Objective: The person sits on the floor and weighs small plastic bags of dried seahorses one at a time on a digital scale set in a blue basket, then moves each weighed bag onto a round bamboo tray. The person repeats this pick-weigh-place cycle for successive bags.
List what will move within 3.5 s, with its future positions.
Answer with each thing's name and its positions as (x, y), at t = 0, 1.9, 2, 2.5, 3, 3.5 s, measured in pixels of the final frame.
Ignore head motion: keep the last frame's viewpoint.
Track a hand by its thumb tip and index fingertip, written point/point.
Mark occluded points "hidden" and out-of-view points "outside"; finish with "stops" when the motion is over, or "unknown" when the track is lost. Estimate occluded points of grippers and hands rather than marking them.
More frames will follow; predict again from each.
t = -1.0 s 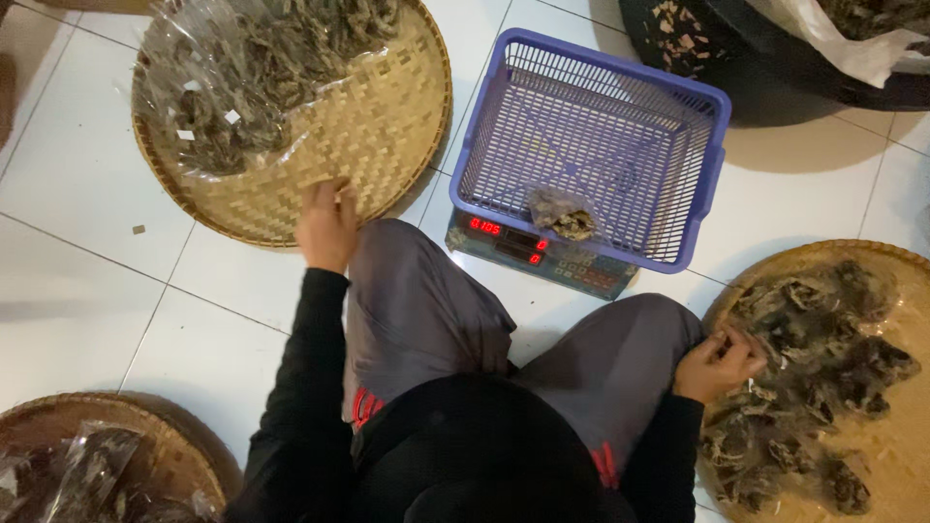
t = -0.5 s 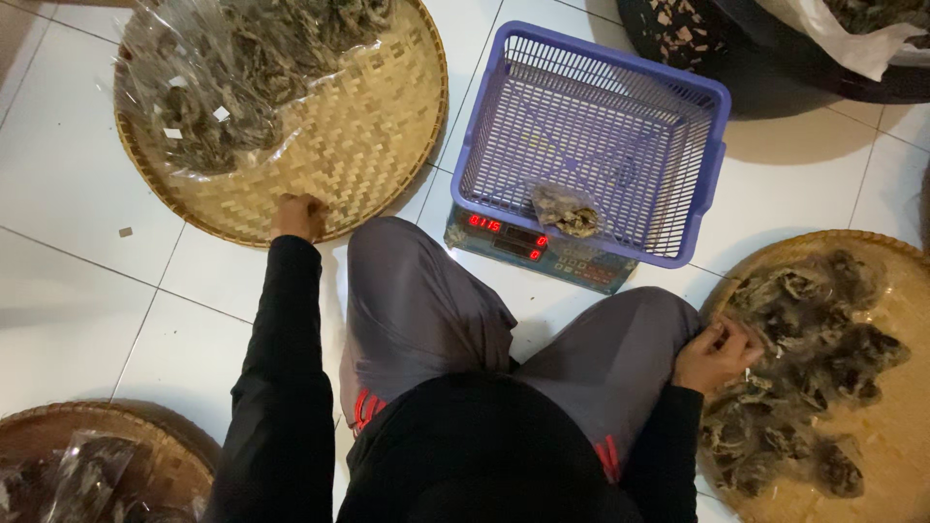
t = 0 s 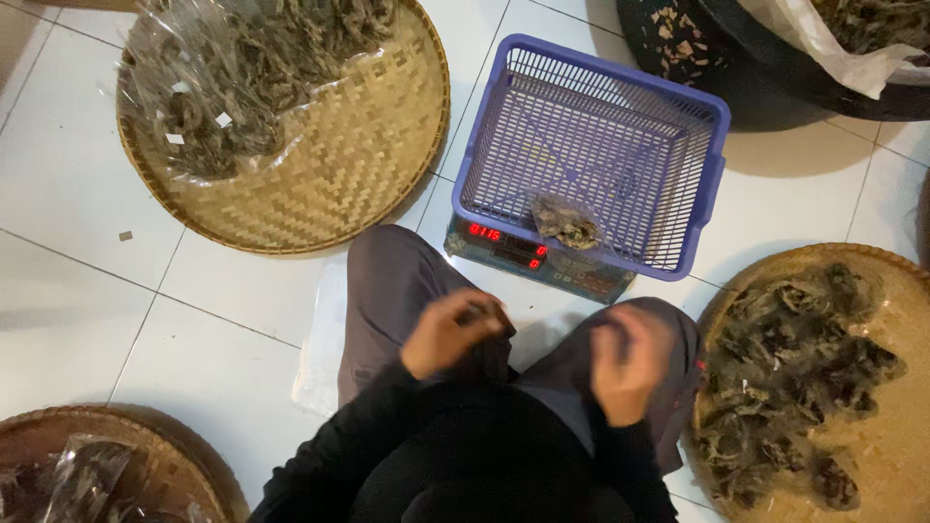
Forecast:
small plastic bag of dried seahorses: (565, 224) outside (854, 430) (848, 428) (859, 427) (859, 427)
small dark stapler: (481, 312) (344, 204) (343, 206) (348, 206) (354, 205) (374, 209)
left hand: (491, 322)/(490, 306) (357, 196)/(346, 191) (356, 195)/(345, 190) (361, 195)/(352, 190) (369, 196)/(358, 190) (386, 202)/(380, 191)
right hand: (606, 334)/(621, 319) outside (893, 441)/(887, 447) (864, 438)/(868, 453) (714, 317)/(717, 313) (662, 295)/(662, 290)

